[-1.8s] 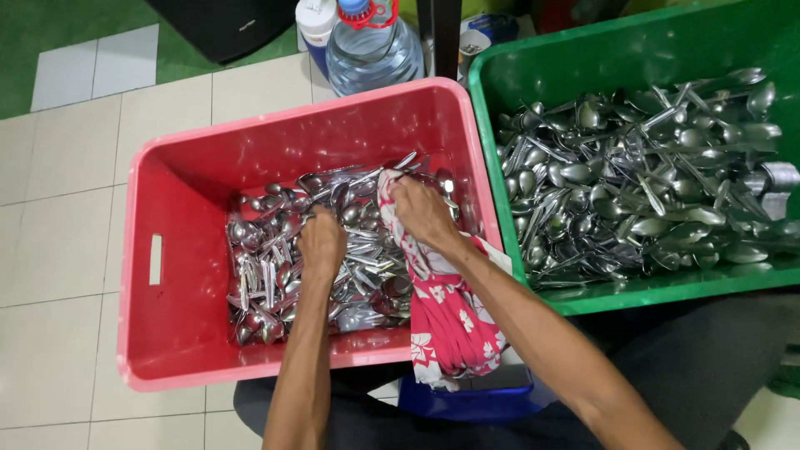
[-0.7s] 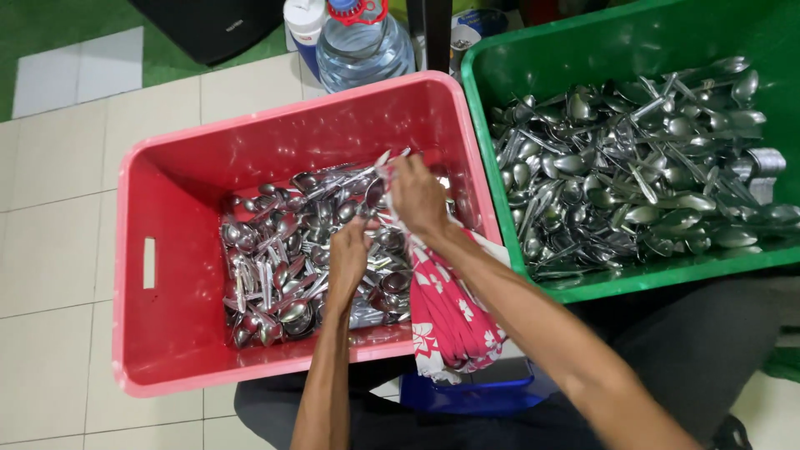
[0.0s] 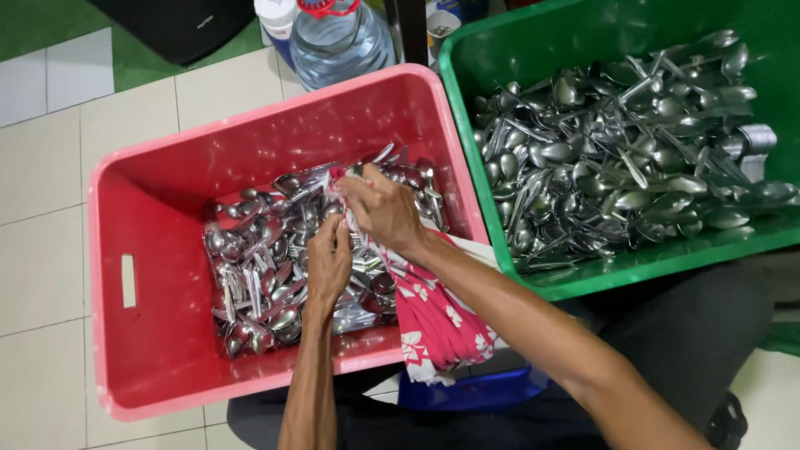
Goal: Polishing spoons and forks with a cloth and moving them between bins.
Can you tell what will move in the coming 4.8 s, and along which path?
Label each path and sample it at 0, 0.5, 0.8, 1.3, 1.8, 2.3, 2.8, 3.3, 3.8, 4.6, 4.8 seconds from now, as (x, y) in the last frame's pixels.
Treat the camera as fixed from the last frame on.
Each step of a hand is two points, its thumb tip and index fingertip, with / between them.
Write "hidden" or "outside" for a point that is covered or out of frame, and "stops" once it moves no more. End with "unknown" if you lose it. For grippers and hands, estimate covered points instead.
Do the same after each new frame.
metal spoon: (340, 210) (344, 191) (362, 190) (318, 231) (328, 203) (296, 235) (321, 186) (367, 200) (373, 193) (339, 230) (293, 259)
left hand: (343, 226)/(353, 234) (342, 227)/(355, 214) (333, 209)/(332, 203) (282, 191)/(289, 175) (302, 184)/(339, 166) (246, 214)/(263, 200) (321, 204)/(342, 197) (358, 224)/(376, 227) (366, 217)/(375, 217) (307, 201)/(326, 189) (228, 226)/(248, 214)
right hand: (348, 193)/(340, 189) (365, 186)/(362, 181) (355, 203)/(362, 215) (346, 266)/(353, 275) (340, 218)/(329, 213) (346, 257)/(342, 253) (376, 194)/(373, 180) (398, 167)/(396, 150) (398, 162)/(393, 155) (369, 208)/(374, 228) (332, 272)/(342, 271)

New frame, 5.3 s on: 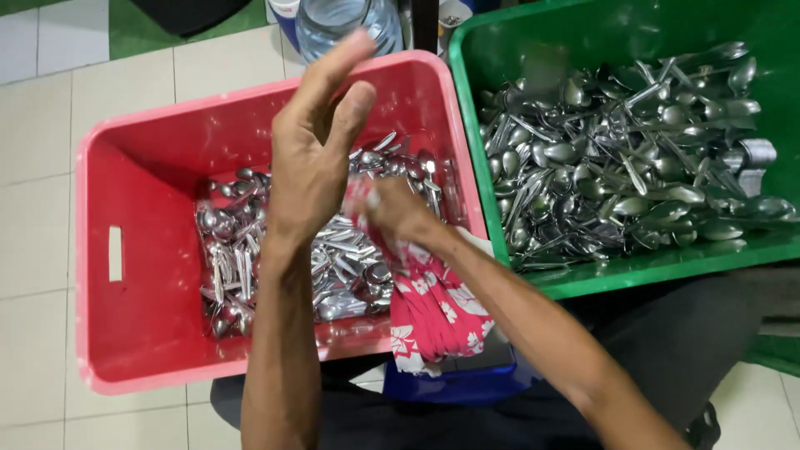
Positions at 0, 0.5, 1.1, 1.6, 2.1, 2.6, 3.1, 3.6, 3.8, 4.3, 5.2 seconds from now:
pink and white floral cloth: (431, 297) (432, 254) (432, 253) (433, 248) (433, 271) (435, 290) (431, 289) (428, 262) (435, 248) (423, 266) (441, 289)
bunch of metal cutlery: hidden hidden hidden (334, 226) (328, 187) (332, 178) (338, 184) (331, 185) (327, 187) (335, 194) (328, 184)
left hand: (363, 91)/(369, 41) (354, 244)/(346, 251) (380, 263)/(376, 260) (348, 208)/(352, 227) (313, 186)/(314, 197) (324, 187)/(327, 205) (316, 187)/(325, 205) (304, 187)/(309, 207) (320, 198)/(320, 215) (328, 192)/(337, 214) (309, 185)/(319, 209)
right hand: (353, 208)/(351, 208) (429, 123)/(430, 146) (426, 121)/(423, 141) (425, 118)/(425, 143) (399, 156)/(395, 140) (367, 182)/(362, 172) (376, 172)/(378, 164) (398, 145)/(398, 136) (420, 136)/(417, 108) (367, 173)/(383, 165) (372, 194)/(357, 171)

